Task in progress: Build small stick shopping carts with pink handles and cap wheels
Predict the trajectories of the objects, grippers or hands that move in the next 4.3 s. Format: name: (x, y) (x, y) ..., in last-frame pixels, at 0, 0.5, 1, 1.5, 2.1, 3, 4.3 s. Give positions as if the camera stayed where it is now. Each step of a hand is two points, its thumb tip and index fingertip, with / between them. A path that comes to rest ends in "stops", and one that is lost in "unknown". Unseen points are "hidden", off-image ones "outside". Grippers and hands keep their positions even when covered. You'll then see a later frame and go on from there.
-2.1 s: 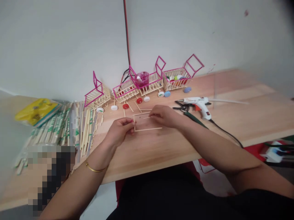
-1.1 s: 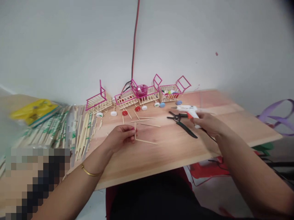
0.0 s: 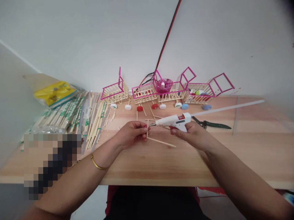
white hot glue gun: (177, 120) (177, 121) (177, 121) (199, 123) (225, 126) stops
long wooden stick: (164, 127) (164, 127) (164, 127) (164, 127) (166, 127) (162, 135) (162, 136)
left hand: (151, 129)/(149, 130) (151, 130)/(148, 130) (152, 130)/(149, 131) (151, 131)/(149, 131) (152, 130)/(148, 131) (152, 133)/(151, 134) (153, 135)/(151, 137)

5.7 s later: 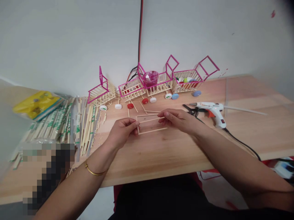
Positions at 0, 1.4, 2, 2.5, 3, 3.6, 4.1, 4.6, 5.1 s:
L-shaped wooden stick frame: (149, 131) (148, 129) (156, 123) (159, 127) (157, 120) (159, 120) (154, 123) (155, 122) (157, 122)
long wooden stick: (152, 120) (150, 119) (153, 114) (153, 116) (147, 113) (148, 114) (144, 118) (145, 118) (148, 114)
left hand: (141, 123)/(139, 126) (139, 121)/(137, 125) (144, 125)/(144, 126) (146, 125)/(144, 127) (145, 126)/(141, 125) (147, 129)/(144, 126) (143, 129)/(144, 130) (149, 133)/(145, 125) (127, 114)/(130, 123)
right hand: (164, 113)/(158, 117) (163, 114)/(158, 115) (158, 118)/(153, 116) (160, 119)/(155, 118) (157, 129)/(153, 126) (156, 129)/(156, 131) (155, 129)/(155, 130) (156, 129)/(156, 131) (157, 130)/(159, 132)

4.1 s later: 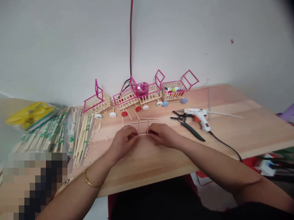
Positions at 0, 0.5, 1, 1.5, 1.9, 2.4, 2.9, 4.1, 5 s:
L-shaped wooden stick frame: (147, 129) (148, 128) (150, 128) (147, 137) (152, 132) (152, 128) (149, 130) (141, 144) (145, 145)
long wooden stick: (139, 125) (139, 125) (141, 120) (137, 133) (140, 129) (142, 124) (142, 122) (146, 134) (148, 135)
left hand: (138, 135)/(139, 136) (143, 139)/(139, 131) (122, 121)/(125, 130) (139, 133)/(140, 130) (141, 151)/(145, 134) (135, 149)/(139, 129) (139, 134)/(136, 134) (137, 131)/(134, 134) (118, 122)/(117, 128)
right hand: (149, 134)/(149, 136) (150, 134)/(150, 136) (151, 135)/(153, 138) (149, 146)/(153, 147) (154, 142)/(157, 144) (153, 140)/(156, 142) (150, 140)/(148, 138) (154, 136)/(153, 137) (156, 136)/(154, 137)

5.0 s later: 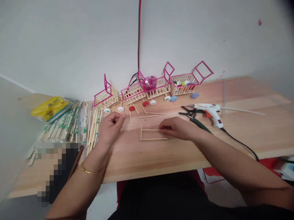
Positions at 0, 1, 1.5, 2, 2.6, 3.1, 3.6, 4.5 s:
left hand: (125, 116)/(124, 122) (130, 150)/(127, 154) (157, 149)/(159, 140) (157, 147)/(158, 141) (138, 129)/(142, 127) (139, 136)/(141, 132) stops
right hand: (162, 131)/(160, 132) (160, 129)/(159, 130) (158, 129)/(157, 130) (162, 134)/(160, 133) (162, 138)/(160, 134) (162, 138)/(161, 134) (162, 138)/(161, 134) (161, 139)/(163, 140)

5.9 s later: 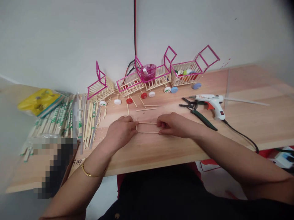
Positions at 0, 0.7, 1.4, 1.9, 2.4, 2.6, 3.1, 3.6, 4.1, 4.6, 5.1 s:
L-shaped wooden stick frame: (146, 132) (147, 132) (145, 132) (144, 130) (145, 126) (145, 120) (157, 125) (155, 139) stops
long wooden stick: (150, 123) (150, 123) (149, 123) (148, 121) (145, 116) (143, 109) (148, 116) (145, 134) (147, 137) stops
left hand: (136, 130)/(138, 126) (136, 130)/(138, 125) (132, 120)/(126, 127) (134, 117)/(131, 114) (138, 122)/(134, 123) (136, 118)/(134, 119) (148, 129)/(149, 126) (148, 128)/(146, 129) (129, 118)/(125, 125) (102, 118)/(102, 119) (105, 112)/(106, 113)
right hand: (160, 132)/(160, 128) (161, 122)/(162, 123) (160, 124)/(160, 124) (159, 121)/(159, 122) (159, 111)/(157, 113) (160, 111)/(155, 109) (156, 122)/(153, 122) (154, 134)/(151, 130) (156, 131)/(152, 125) (157, 129)/(152, 123) (157, 124)/(154, 120)

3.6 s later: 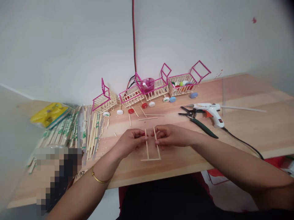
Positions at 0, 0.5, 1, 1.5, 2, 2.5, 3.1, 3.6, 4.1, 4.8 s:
short wooden stick: hidden hidden hidden hidden (112, 121) (151, 131) (149, 130) (149, 130) (150, 131) hidden
left hand: (150, 138)/(148, 138) (132, 127)/(128, 134) (106, 128)/(106, 129) (109, 122)/(110, 123) (110, 123)/(111, 125) (147, 132)/(148, 132) (144, 131)/(145, 133) (144, 132)/(146, 133) (145, 131)/(146, 133) (148, 133)/(150, 131)
right hand: (156, 144)/(153, 139) (157, 140)/(154, 134) (159, 138)/(154, 132) (158, 133)/(156, 129) (158, 131)/(156, 129) (154, 131)/(152, 131) (155, 129)/(155, 130) (154, 129)/(154, 130) (155, 129)/(153, 130) (153, 132)/(152, 132)

